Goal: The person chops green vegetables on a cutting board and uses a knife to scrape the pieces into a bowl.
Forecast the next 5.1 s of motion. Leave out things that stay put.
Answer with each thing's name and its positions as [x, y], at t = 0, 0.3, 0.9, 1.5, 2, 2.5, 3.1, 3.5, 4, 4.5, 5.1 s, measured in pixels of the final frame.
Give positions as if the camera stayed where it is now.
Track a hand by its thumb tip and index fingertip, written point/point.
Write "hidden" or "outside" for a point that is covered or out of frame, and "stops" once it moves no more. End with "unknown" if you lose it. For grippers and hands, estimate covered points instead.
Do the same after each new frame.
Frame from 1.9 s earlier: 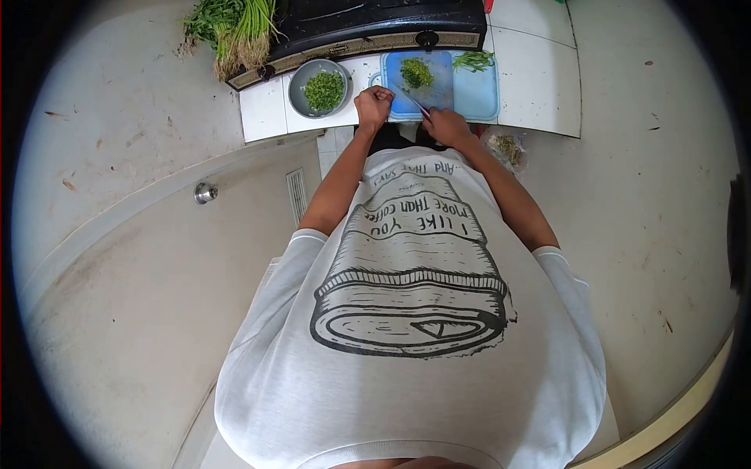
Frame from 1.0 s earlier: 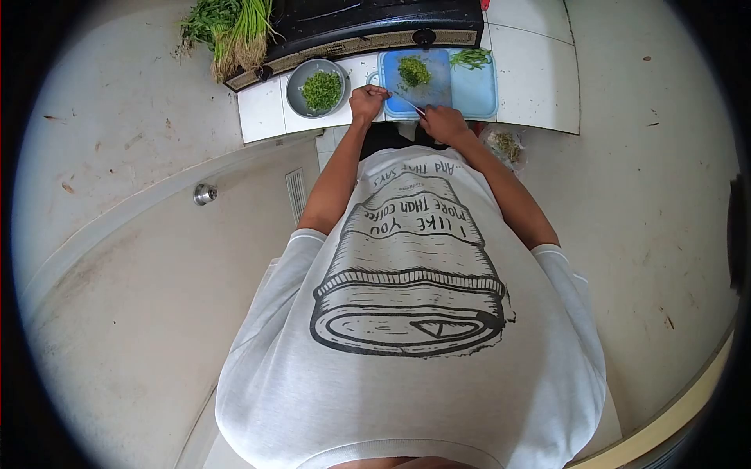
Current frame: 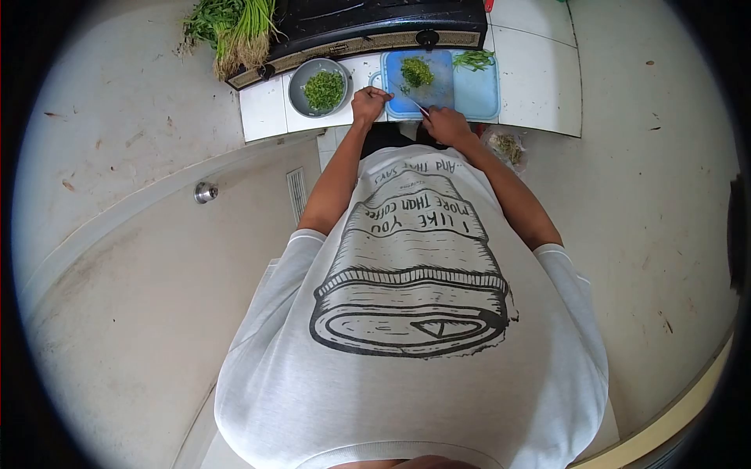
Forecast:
knife with dark red handle: [418, 106] [412, 108] [416, 106] [411, 107] [430, 87] [448, 102] [432, 109] [431, 81] [435, 88] [447, 94] [496, 122]
left hand: [393, 97]/[385, 98] [392, 95]/[385, 98] [392, 95]/[385, 97] [390, 101]/[385, 99] [394, 93]/[395, 83] [420, 108]/[436, 80] [391, 92]/[387, 74] [376, 102]/[373, 90] [390, 94]/[389, 82] [430, 112]/[438, 82] [460, 83]/[470, 69]
right hand: [424, 121]/[434, 119] [421, 122]/[431, 120] [423, 119]/[432, 117] [419, 119]/[428, 116] [432, 102]/[446, 104] [454, 118]/[464, 117] [442, 118]/[451, 115] [440, 91]/[450, 90] [443, 96]/[453, 96] [455, 106]/[463, 101] [498, 139]/[505, 139]

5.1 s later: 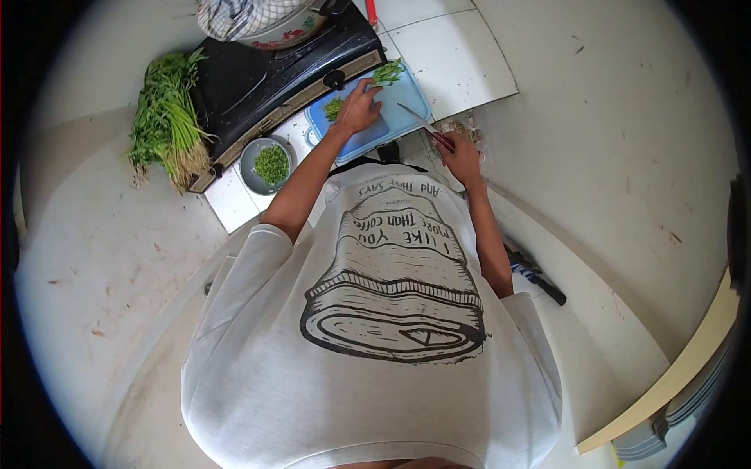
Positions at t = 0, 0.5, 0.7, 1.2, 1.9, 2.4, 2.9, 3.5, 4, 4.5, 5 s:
knife with dark red handle: [427, 125] [436, 128] [435, 124] [412, 74] [422, 80] [416, 81] [408, 86] [391, 97] [381, 91] [362, 96] [335, 122]
thin green vegetable stem: hidden hidden hidden hidden [410, 93] [405, 96] [400, 96] [394, 114] [374, 120] [358, 129] [336, 140]
left hand: [380, 105]/[383, 88] [382, 105]/[381, 89] [383, 105]/[382, 89] [381, 83]/[401, 89] [387, 92]/[403, 98] [390, 98]/[405, 104] [390, 98]/[406, 104] [388, 116]/[391, 115] [364, 122]/[368, 120] [349, 139]/[352, 138] [323, 146]/[317, 138]
right hand: [436, 141]/[443, 136] [442, 146]/[449, 144] [439, 139]/[447, 140] [407, 94]/[415, 107] [411, 98]/[410, 101] [409, 103]/[408, 104] [410, 104]/[413, 99] [398, 118]/[400, 112] [383, 116]/[382, 117] [367, 121]/[369, 119] [347, 135]/[350, 127]

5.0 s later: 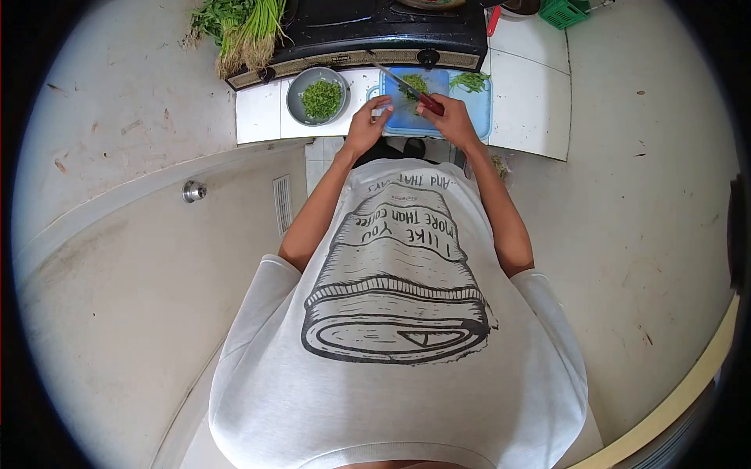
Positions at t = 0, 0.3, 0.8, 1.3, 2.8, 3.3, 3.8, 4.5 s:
knife with dark red handle: [414, 91] [420, 91] [426, 98] [423, 116] [423, 122] stops
left hand: [389, 106]/[386, 98] [416, 113]/[421, 118] [394, 108]/[395, 107] [391, 116]/[397, 110] [393, 121]/[402, 109] stops
right hand: [419, 109]/[424, 104] [422, 109]/[424, 104] [427, 115]/[436, 120] [426, 128]/[435, 131] [426, 131]/[435, 130] [424, 130]/[434, 131] stops

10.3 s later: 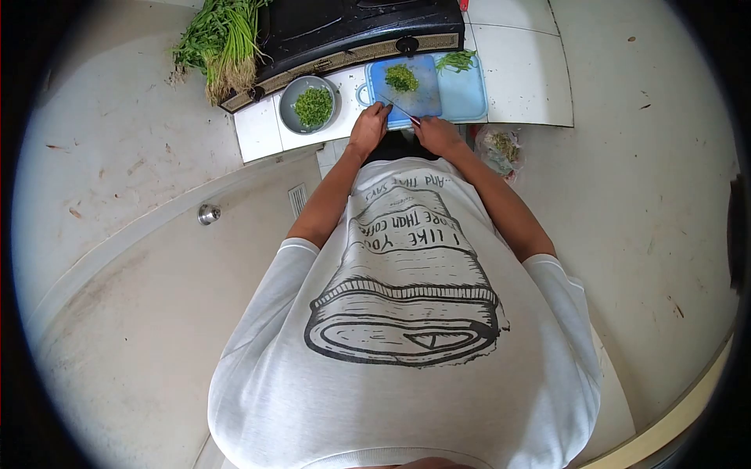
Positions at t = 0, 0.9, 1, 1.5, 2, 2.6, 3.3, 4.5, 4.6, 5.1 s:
thin green vegetable stem: [392, 106] [381, 104] [372, 106] [390, 99] stops
left hand: [383, 119]/[391, 106] [379, 111]/[379, 106] [369, 111]/[369, 108] [387, 103]/[388, 99] [389, 106]/[392, 101] [389, 106]/[391, 101] [389, 106]/[391, 101] [390, 104]/[387, 103] stops

